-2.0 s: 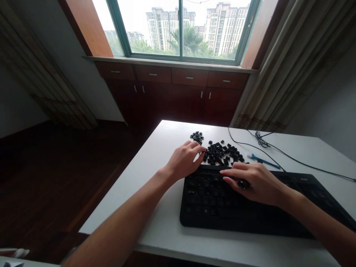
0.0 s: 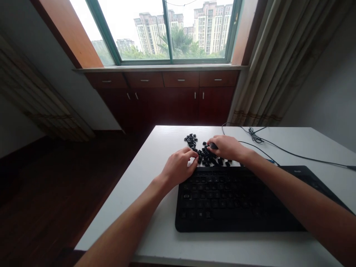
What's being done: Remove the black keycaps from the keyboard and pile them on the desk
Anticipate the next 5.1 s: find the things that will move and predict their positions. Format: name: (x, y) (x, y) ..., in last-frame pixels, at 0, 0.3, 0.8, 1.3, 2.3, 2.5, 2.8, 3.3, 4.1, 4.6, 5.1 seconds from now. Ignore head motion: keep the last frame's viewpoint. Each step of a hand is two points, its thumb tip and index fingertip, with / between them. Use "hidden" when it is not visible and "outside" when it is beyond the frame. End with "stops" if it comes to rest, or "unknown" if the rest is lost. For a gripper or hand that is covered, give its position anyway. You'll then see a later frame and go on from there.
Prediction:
black hand tool: (214, 146) (206, 146) (204, 146) (205, 147) (227, 165) (227, 166) (227, 170) (234, 163) (256, 151) (260, 154) (232, 194)
black keycap: hidden hidden hidden hidden (212, 155) (211, 157) (211, 157) (220, 144) (250, 126) (239, 150) (212, 183)
black keycap: hidden hidden hidden hidden hidden hidden hidden (208, 147) (206, 145) (201, 145) hidden
left hand: (198, 159)/(199, 159) (198, 159)/(198, 160) (199, 159)/(198, 161) (199, 160)/(198, 161) (218, 165)/(213, 149) (217, 165)/(214, 153) (214, 164)/(215, 155) (207, 154)/(206, 145) (203, 150)/(203, 144) (200, 147)/(199, 142) (207, 152)/(207, 148)
right hand: (209, 149)/(209, 146) (205, 151)/(206, 145) (204, 150)/(205, 145) (203, 149)/(203, 148) (214, 150)/(209, 151) (214, 152)/(210, 151) (214, 152)/(211, 152) (225, 144)/(217, 142) (253, 124)/(250, 130) (241, 155)/(241, 150) (223, 191)/(212, 187)

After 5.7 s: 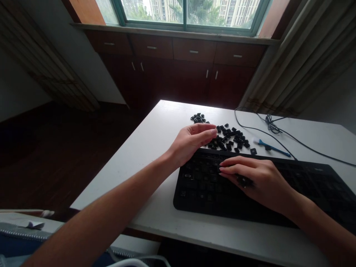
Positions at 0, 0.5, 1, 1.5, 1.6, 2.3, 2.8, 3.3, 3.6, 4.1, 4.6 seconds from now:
black hand tool: (244, 181) (245, 179) (259, 172) (257, 168) (258, 167) (255, 167) (245, 180) (243, 182) (247, 182) (265, 167) (292, 146)
black keycap: hidden hidden (231, 154) (232, 151) (232, 151) (233, 153) (221, 167) (218, 170) (220, 169) hidden hidden
left hand: (217, 132)/(217, 128) (217, 133)/(217, 128) (231, 149)/(234, 147) (230, 150)/(232, 146) (231, 152)/(231, 147) (232, 156)/(232, 150) (215, 133)/(215, 129) (204, 128)/(204, 125) (206, 131)/(206, 127) (206, 130)/(206, 127) (212, 137)/(209, 130)
right hand: (229, 177)/(222, 174) (230, 176)/(219, 166) (240, 164)/(235, 151) (239, 162)/(235, 153) (237, 162)/(237, 151) (236, 162)/(235, 151) (231, 174)/(223, 171) (229, 178)/(222, 175) (231, 178)/(228, 177) (238, 129)/(257, 170) (256, 137)/(274, 159)

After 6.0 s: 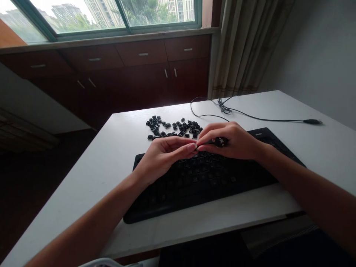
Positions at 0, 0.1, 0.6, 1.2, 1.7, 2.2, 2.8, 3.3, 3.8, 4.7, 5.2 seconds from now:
black hand tool: (220, 142) (223, 140) (223, 136) (230, 125) (234, 152) (235, 150) (235, 152) (235, 155) (259, 127) (226, 113) (209, 126)
black keycap: (196, 147) (197, 146) (198, 145) (207, 129) (211, 157) (213, 156) (214, 157) (214, 158) hidden hidden hidden
left hand: (195, 149)/(197, 143) (195, 148)/(197, 142) (195, 150)/(198, 142) (190, 143)/(192, 137) (183, 147)/(186, 144) (185, 149)/(186, 149) (186, 149)/(187, 149) (186, 149)/(187, 150) (185, 148)/(186, 149) (178, 141)/(179, 143) (166, 134)/(164, 137)
right hand: (204, 154)/(198, 148) (204, 152)/(199, 147) (205, 150)/(200, 143) (211, 133)/(211, 130) (220, 162)/(222, 162) (222, 161)/(225, 161) (222, 162)/(223, 161) (222, 162)/(225, 163) (230, 135)/(252, 143) (203, 115)/(221, 129) (200, 130)/(203, 129)

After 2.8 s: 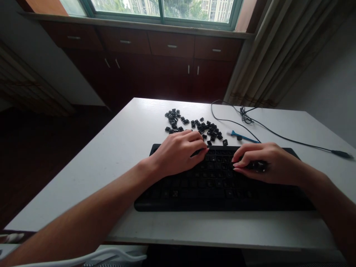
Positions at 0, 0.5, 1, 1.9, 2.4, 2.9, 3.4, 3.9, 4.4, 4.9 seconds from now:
black hand tool: (258, 166) (258, 169) (306, 148) (267, 124) (230, 131) (224, 132) (236, 147) (230, 150) stops
black keycap: hidden hidden hidden hidden hidden hidden (217, 129) (208, 132) (214, 129) (214, 128)
black keycap: hidden hidden hidden hidden hidden hidden hidden hidden (208, 134) (203, 127)
left hand: (206, 149)/(206, 150) (206, 150)/(205, 151) (206, 149)/(205, 150) (200, 140)/(198, 142) (187, 130)/(183, 132) (189, 131)/(187, 134) (219, 148)/(214, 128) (211, 141)/(207, 131) (210, 143)/(214, 130) (207, 134)/(208, 123)
right hand: (242, 172)/(243, 172) (242, 173)/(244, 174) (267, 148)/(288, 163) (240, 121)/(254, 139) (220, 133)/(222, 133) (217, 133)/(220, 134) (221, 121)/(218, 131) (215, 128)/(210, 134) (219, 127)/(213, 130) (219, 126)/(211, 128)

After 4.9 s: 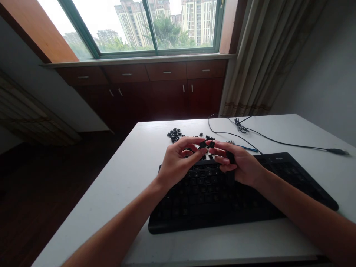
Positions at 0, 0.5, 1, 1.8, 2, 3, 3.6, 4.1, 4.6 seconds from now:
black hand tool: (230, 163) (231, 162) (263, 125) (279, 141) (279, 149) (281, 150) (281, 150) (277, 153) (279, 152)
black keycap: (212, 144) (213, 142) (243, 127) (258, 147) (259, 153) (259, 152) (261, 155) (257, 157) (258, 157)
black keycap: (202, 145) (202, 142) (208, 149) (219, 172) (221, 177) stops
left hand: (207, 151)/(206, 141) (206, 149)/(203, 140) (212, 156)/(208, 145) (218, 176)/(223, 170) (219, 179)/(227, 174) stops
right hand: (216, 142)/(210, 144) (217, 140)/(210, 139) (244, 129)/(245, 126) (261, 147)/(260, 145) (264, 154)/(261, 153) (266, 156)/(260, 152) (266, 160)/(260, 156) stops

